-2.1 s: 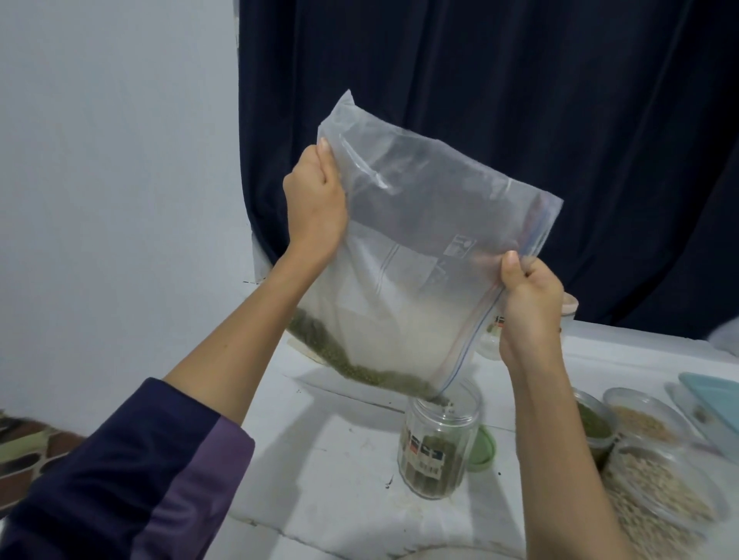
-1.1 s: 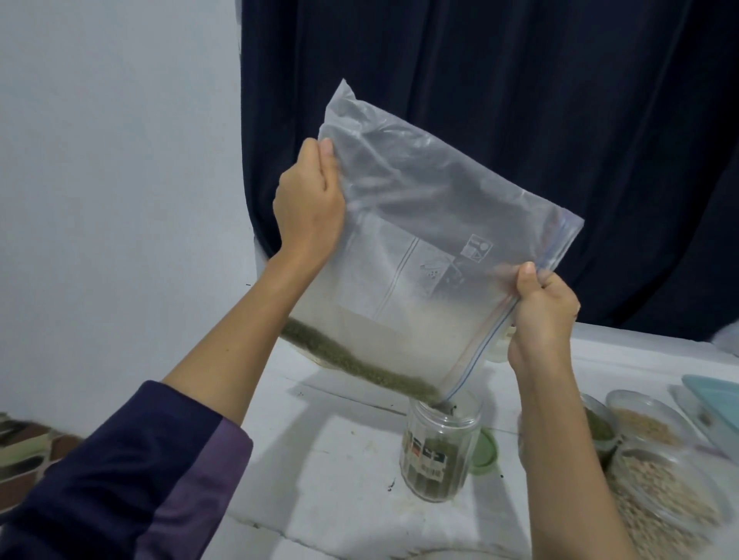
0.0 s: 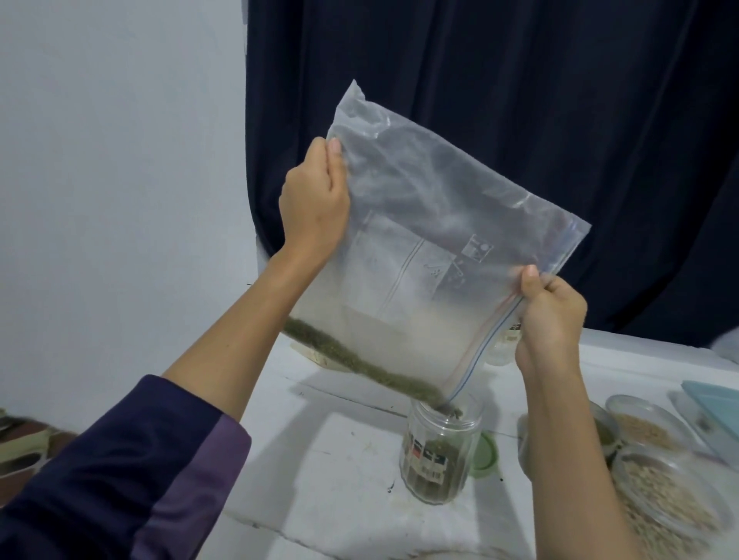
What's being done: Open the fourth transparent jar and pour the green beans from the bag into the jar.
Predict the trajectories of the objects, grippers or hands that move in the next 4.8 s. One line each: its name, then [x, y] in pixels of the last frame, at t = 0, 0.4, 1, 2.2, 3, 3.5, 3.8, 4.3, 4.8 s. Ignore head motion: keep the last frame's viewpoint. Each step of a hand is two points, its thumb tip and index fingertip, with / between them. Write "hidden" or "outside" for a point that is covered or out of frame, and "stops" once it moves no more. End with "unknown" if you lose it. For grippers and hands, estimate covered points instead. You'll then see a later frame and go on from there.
clear zip bag of green beans: [427, 260] [427, 260] [429, 258] [428, 256] [431, 258] [439, 254] [448, 254] [467, 256] [470, 256]
left hand: [330, 141]/[334, 176] [335, 144]/[337, 178] [342, 142]/[340, 177] [358, 138]/[350, 172] [358, 134]/[350, 169] [370, 131]/[362, 166] [391, 132]/[380, 166] [425, 130]/[410, 164] [433, 124]/[419, 159]
right hand: [526, 264]/[511, 273] [528, 268]/[518, 283] [533, 270]/[516, 271] [528, 270]/[518, 276] [531, 274]/[516, 277] [539, 277]/[528, 279] [548, 282]/[537, 286] [565, 296]/[552, 299] [565, 296]/[555, 298]

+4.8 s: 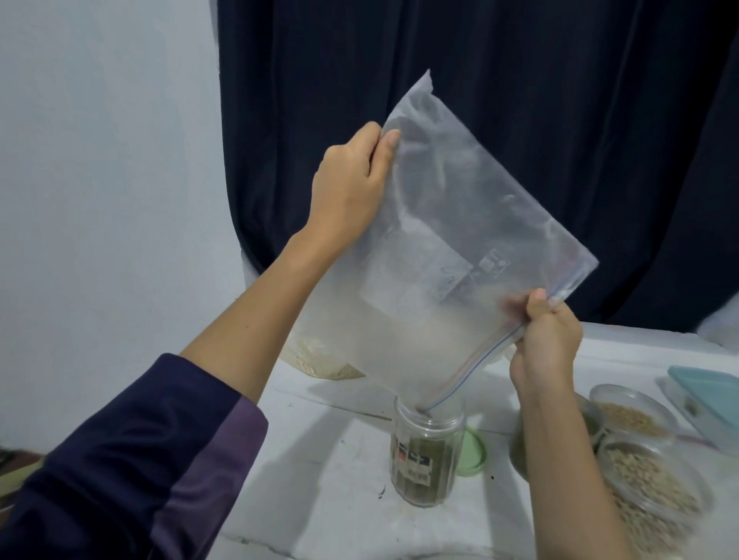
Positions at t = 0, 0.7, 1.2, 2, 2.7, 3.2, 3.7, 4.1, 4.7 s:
clear zip bag of green beans: [436, 256] [401, 251] [323, 243] [343, 245] outside outside outside outside outside
left hand: [388, 131]/[375, 165] [373, 127]/[361, 164] [345, 133]/[332, 168] [347, 153]/[349, 154] [560, 323]/[581, 260] outside [700, 406]/[673, 391] [698, 436]/[701, 383] [713, 492]/[684, 458]
right hand: [535, 290]/[524, 292] [524, 281]/[509, 285] [509, 275]/[495, 286] [552, 265]/[535, 268] outside outside outside outside outside

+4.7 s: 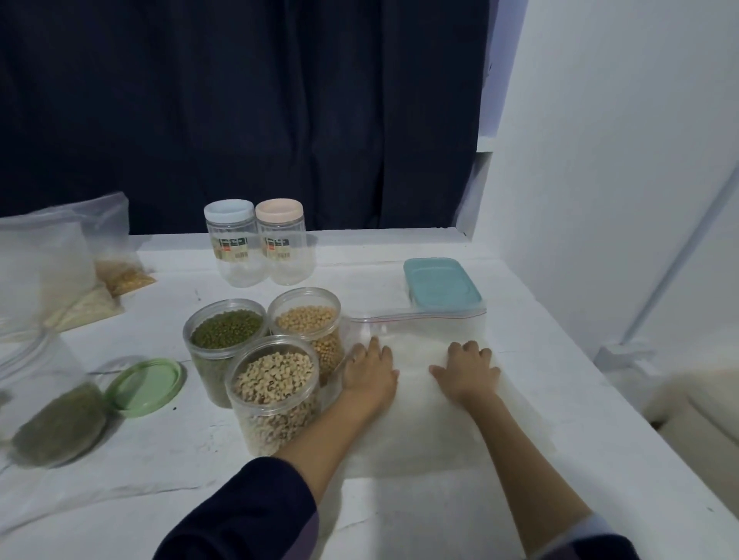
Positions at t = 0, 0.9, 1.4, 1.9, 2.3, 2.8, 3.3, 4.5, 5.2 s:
clear zip bag of green beans: [425, 398] [435, 394] [440, 401] [429, 397] stops
green round lid: [146, 387] [146, 387] [146, 387] [146, 387] [146, 387] [146, 387] [146, 387] [146, 387] [72, 350]
plastic box with teal lid: [443, 292] [442, 273] [443, 287] [444, 293] stops
open jar of soybeans: [308, 331] [308, 331] [308, 331] [308, 331] [308, 331] [315, 333] [316, 322] [314, 314] [314, 314]
left hand: [392, 365]/[383, 341] [428, 346]/[428, 319] [429, 346]/[407, 317] [403, 296]/[391, 283] [354, 296]/[320, 286] [335, 338]/[334, 285] [338, 317]/[330, 264] [134, 252]/[142, 231] [11, 286]/[56, 306]
right hand: [438, 359]/[454, 351] [424, 279]/[429, 267] [420, 292]/[421, 277] [435, 316]/[431, 299] [370, 342]/[360, 340] [342, 363]/[350, 329] [334, 368]/[353, 326] [182, 248]/[183, 234] [125, 428]/[139, 357]

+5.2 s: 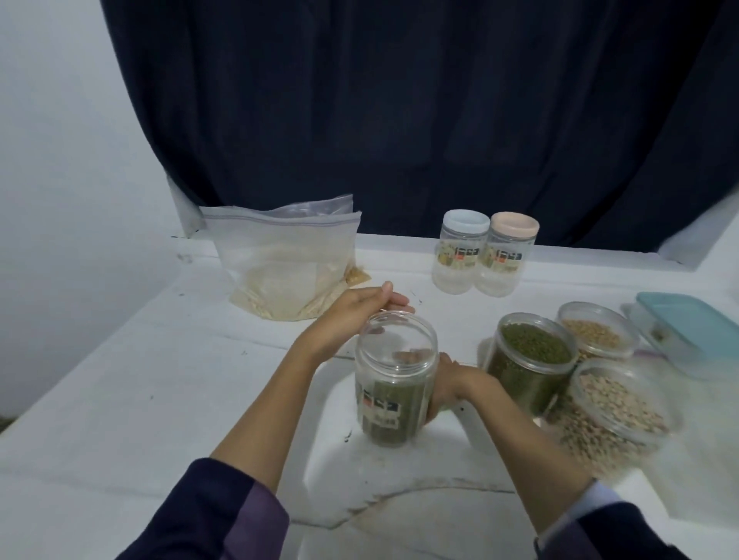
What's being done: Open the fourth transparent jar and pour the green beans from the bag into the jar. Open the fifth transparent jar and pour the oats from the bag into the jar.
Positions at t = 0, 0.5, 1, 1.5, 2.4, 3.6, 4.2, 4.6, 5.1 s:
clear labelled jar for green beans: [394, 381] [396, 384] [392, 392] [397, 385] [399, 374] [547, 432] [536, 417] stops
green round lid: [430, 347] [424, 310] [395, 342] [400, 334] [400, 320] [566, 377] [560, 376] stops
clear labelled jar for oats: [503, 261] [503, 261] [503, 261] [503, 261] [503, 261] [503, 261] [503, 261] [500, 260] [507, 287]
pink round lid: [514, 225] [514, 225] [514, 225] [514, 225] [514, 225] [514, 225] [514, 225] [511, 224] [518, 246]
left hand: [392, 284]/[408, 304] [360, 291]/[416, 322] [367, 303]/[406, 319] [346, 299]/[394, 317] [356, 312]/[380, 323] [504, 341]/[529, 360] [447, 266]/[467, 281] [449, 278]/[452, 279] [445, 291]/[451, 289]
right hand: [419, 419]/[405, 353] [415, 306]/[442, 291] [406, 372]/[409, 339] [405, 347]/[410, 298] [377, 346]/[398, 292] [522, 367]/[539, 339] [510, 252]/[529, 229] [504, 250]/[522, 222] [515, 274]/[540, 252]

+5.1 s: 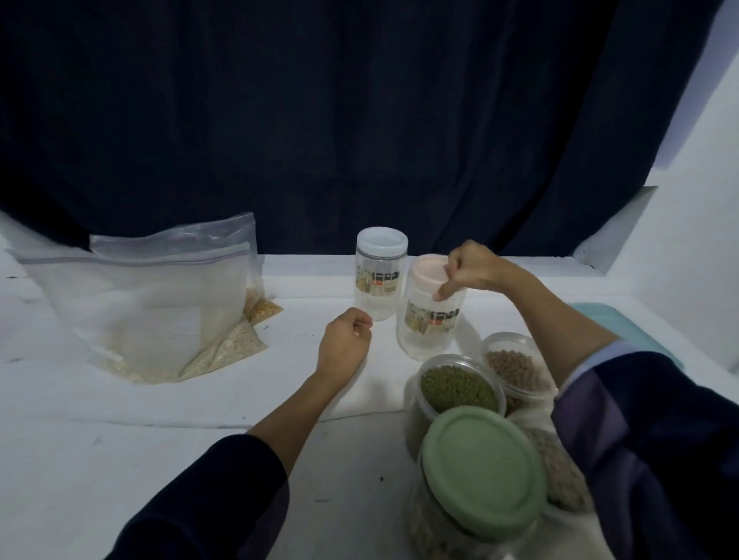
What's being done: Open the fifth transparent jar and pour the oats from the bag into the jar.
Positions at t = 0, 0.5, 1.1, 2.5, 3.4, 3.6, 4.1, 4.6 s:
clear labelled jar for oats: [430, 315] [282, 391] [167, 473] [152, 482] [163, 464] stops
pink round lid: [436, 271] [265, 338] [119, 422] [254, 394] [285, 461] stops
clear zip bag of oats: [144, 314] [144, 314] [144, 314] [144, 314] [144, 314] [134, 316] [151, 315] [114, 298]
left hand: [360, 328]/[368, 324] [312, 386]/[253, 341] [182, 479]/[123, 416] [175, 511]/[107, 444] outside outside/[27, 353] [108, 242]/[137, 293] [40, 185]/[74, 218]
right hand: [435, 304]/[459, 280] [233, 360]/[270, 313] [74, 476]/[103, 362] [277, 359]/[272, 364] [234, 315]/[246, 305] [158, 261]/[165, 241] [142, 259]/[149, 274] [49, 197]/[56, 220]

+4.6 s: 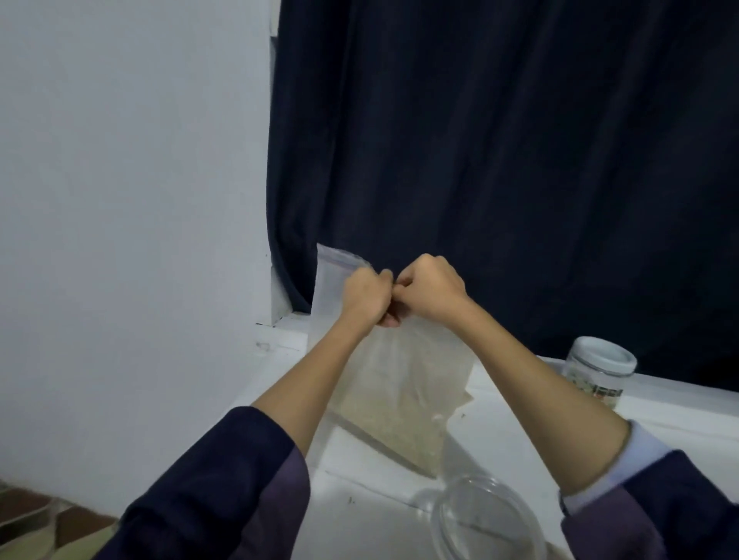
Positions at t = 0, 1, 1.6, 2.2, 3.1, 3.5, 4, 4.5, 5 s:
clear zip bag of oats: [393, 369] [348, 466] [349, 472] [348, 467] [348, 477] [353, 480] [357, 466] [359, 468] [349, 445]
left hand: [381, 276]/[393, 302] [333, 346]/[350, 372] [338, 381]/[347, 398] [358, 339]/[356, 353] [350, 367]/[351, 380] [306, 368]/[298, 381] [258, 368]/[246, 381] [357, 332]/[350, 318] [307, 316]/[312, 319]
right hand: [398, 288]/[401, 306] [328, 360]/[344, 375] [347, 386]/[356, 399] [358, 337]/[357, 358] [362, 372]/[370, 368] [402, 361]/[407, 355] [440, 362]/[451, 362] [356, 417]/[360, 398] [364, 331]/[376, 357]

